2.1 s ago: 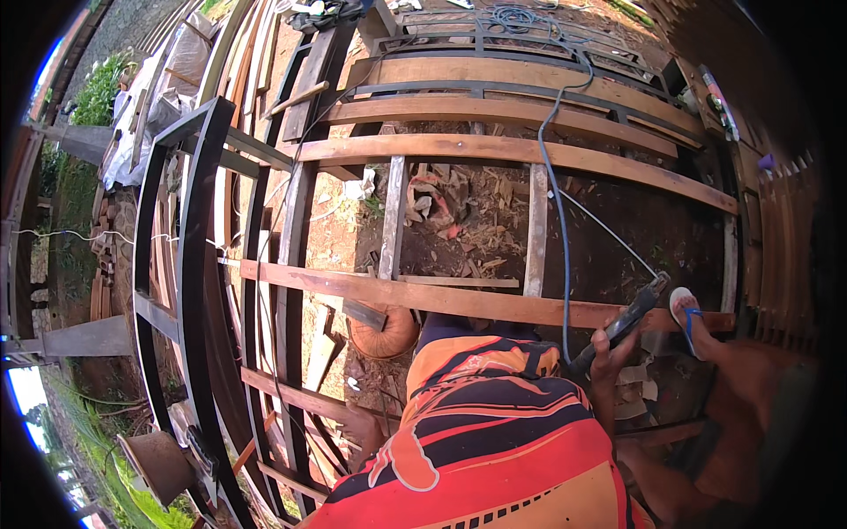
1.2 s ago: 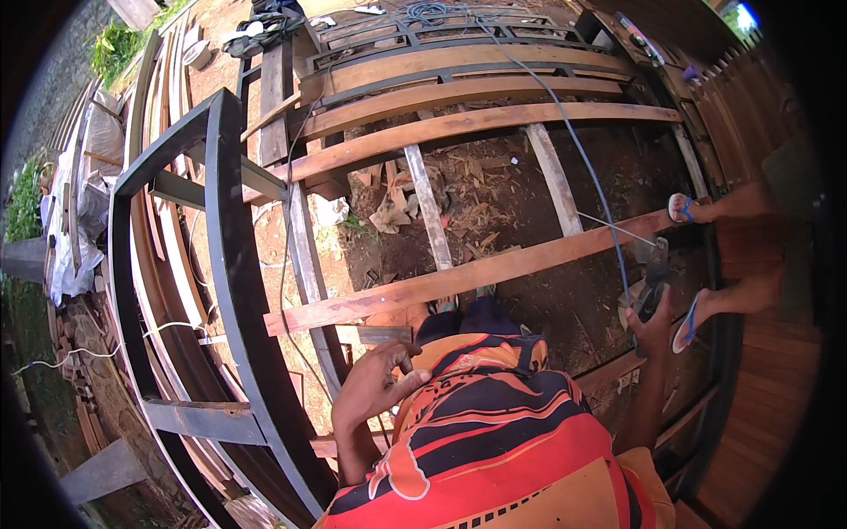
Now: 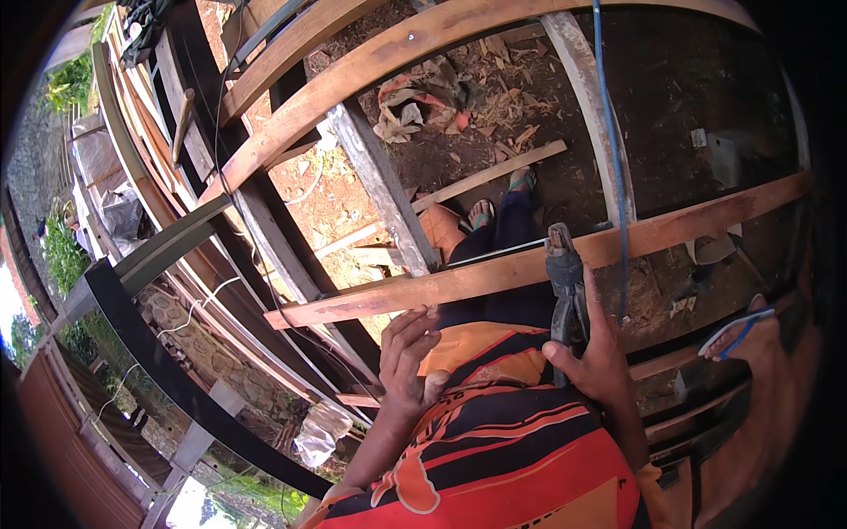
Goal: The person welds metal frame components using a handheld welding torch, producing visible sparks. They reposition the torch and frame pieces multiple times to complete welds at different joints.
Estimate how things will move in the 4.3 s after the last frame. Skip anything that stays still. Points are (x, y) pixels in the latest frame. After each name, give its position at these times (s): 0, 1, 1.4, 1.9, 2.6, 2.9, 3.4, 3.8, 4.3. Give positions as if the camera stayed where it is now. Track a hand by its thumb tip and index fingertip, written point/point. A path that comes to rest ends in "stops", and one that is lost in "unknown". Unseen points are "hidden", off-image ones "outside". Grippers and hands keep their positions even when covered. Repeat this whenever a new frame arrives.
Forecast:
black welding electrode holder with rod: (566, 291) (555, 262) (545, 254) (559, 293) (550, 265) (545, 262) (543, 267) (568, 242) (555, 276)
left hand: (453, 365)/(436, 331) (372, 153)/(330, 166) (374, 154)/(335, 165) (374, 155)/(336, 167) (378, 153)/(340, 165) stops
right hand: (548, 347)/(589, 266) (542, 329)/(575, 239) (538, 317)/(565, 228) (557, 366)/(566, 249) (543, 336)/(565, 230) (538, 330)/(562, 230) (536, 337)/(558, 236) (557, 298)/(581, 221) (543, 346)/(570, 243)

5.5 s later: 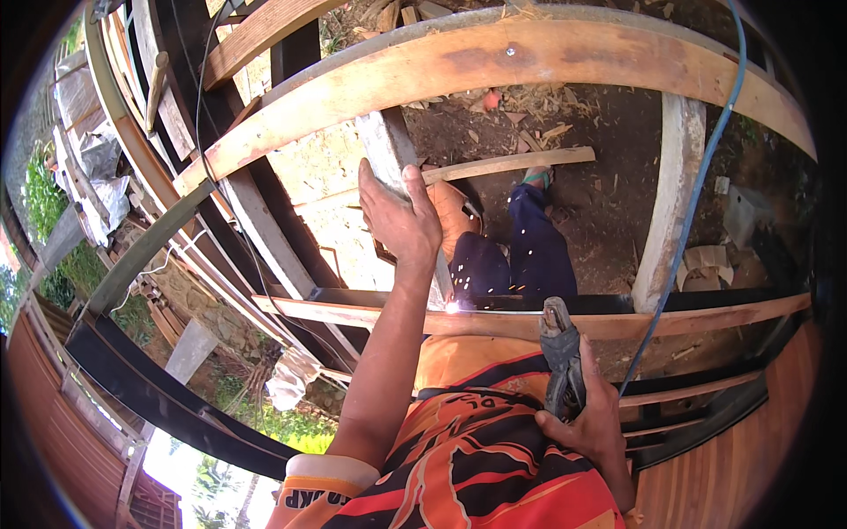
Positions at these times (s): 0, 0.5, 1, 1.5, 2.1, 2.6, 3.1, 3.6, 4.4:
black welding electrode holder with rod: (562, 360) (600, 330) (585, 313) (575, 306) (584, 293) (647, 342) (617, 374) (594, 366) (576, 339)
left hand: (412, 168)/(361, 165) (438, 161)/(382, 156) (426, 160)/(380, 158) (417, 159)/(373, 159) (413, 151)/(374, 155) (396, 144)/(364, 137) (356, 299)/(358, 274) (340, 11)/(330, 3) outside/(344, 19)
right hand: (537, 418)/(585, 335) (566, 388)/(615, 318) (559, 375)/(596, 310) (551, 357)/(586, 300) (551, 344)/(589, 292) (624, 367)/(646, 324) (599, 387)/(624, 352) (558, 412)/(623, 348) (552, 400)/(600, 314)

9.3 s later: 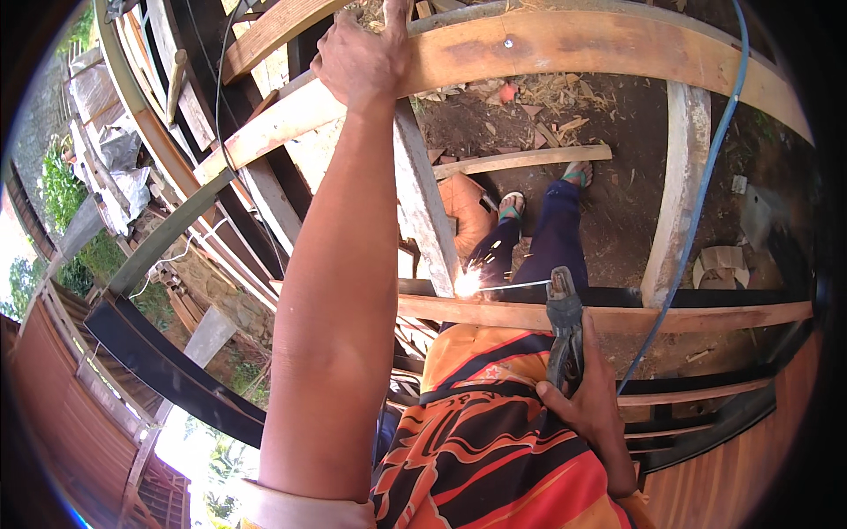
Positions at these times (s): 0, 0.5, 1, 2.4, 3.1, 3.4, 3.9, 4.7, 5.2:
black welding electrode holder with rod: (565, 332) (563, 333) (620, 295) (619, 303) (559, 337) stops
left hand: outside/(358, 10) outside/(352, 13) outside/(368, 9) outside/(396, 1) (420, 10)/(369, 13) (414, 6)/(371, 11) (417, 3)/(370, 14) (426, 14)/(370, 13) (429, 15)/(365, 14)
right hand: (541, 388)/(589, 311) (539, 388)/(587, 311) (582, 351)/(637, 279) (588, 352)/(639, 282) (530, 393)/(584, 319) (537, 388)/(592, 319) (541, 387)/(592, 318) (537, 389)/(586, 322) (537, 391)/(586, 322)

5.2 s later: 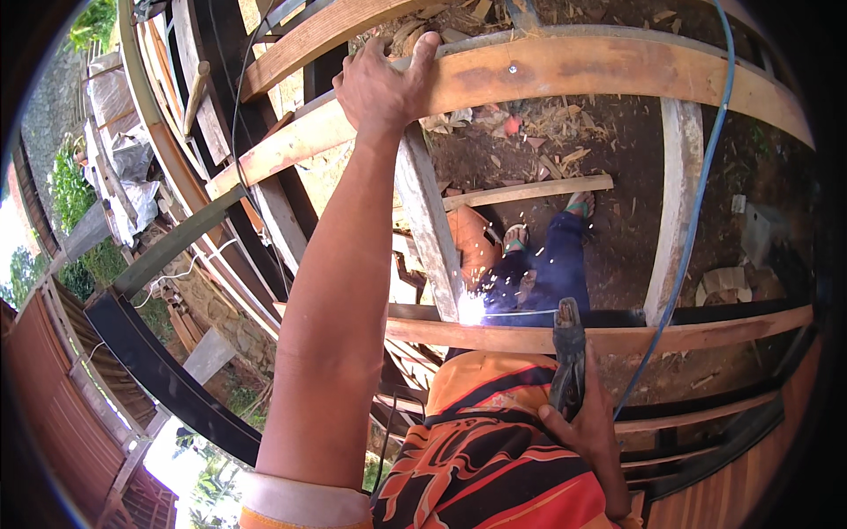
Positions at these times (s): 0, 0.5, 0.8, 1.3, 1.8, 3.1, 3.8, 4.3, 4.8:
black welding electrode holder with rod: (569, 358) (578, 355) (574, 356) (568, 354) (567, 354) (563, 350) (567, 348) (563, 310) (493, 255)
left hand: (440, 45)/(380, 42) (428, 32)/(387, 39) (429, 31)/(389, 39) (429, 31)/(386, 39) (437, 43)/(386, 44) (429, 32)/(394, 49) (441, 42)/(396, 48) (404, 27)/(383, 38) (374, 19)/(359, 34)
right hand: (542, 413)/(591, 343) (549, 408)/(601, 337) (544, 409)/(594, 337) (541, 405)/(589, 335) (543, 405)/(587, 336) (537, 399)/(585, 331) (541, 397)/(591, 333) (540, 336)/(547, 299) (461, 283)/(479, 250)

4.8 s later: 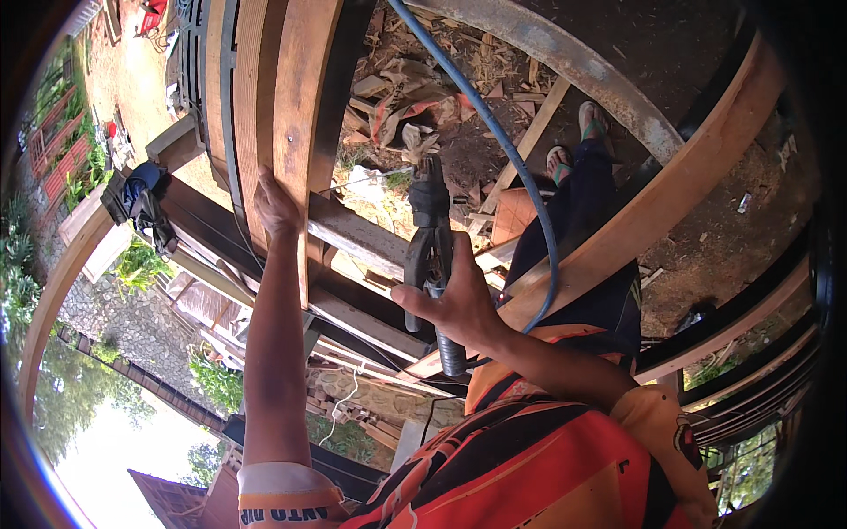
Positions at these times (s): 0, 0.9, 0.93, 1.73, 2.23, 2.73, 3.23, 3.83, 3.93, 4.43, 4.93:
black welding electrode holder with rod: (430, 249) (421, 266) (422, 266) (412, 271) (403, 270) (400, 272) (400, 270) (412, 262) (405, 264) stops
left hand: (259, 169)/(275, 175) (278, 169)/(291, 177) (278, 169)/(290, 176) (265, 162)/(286, 184) stops
right hand: (392, 297)/(431, 249) (392, 306)/(422, 269) (392, 307)/(422, 269) (377, 319)/(416, 272) (368, 318)/(406, 272) (365, 321)/(400, 268) (366, 313)/(400, 266) (371, 306)/(411, 264) (368, 311)/(407, 267) (366, 312)/(403, 270) (369, 306)/(394, 270)

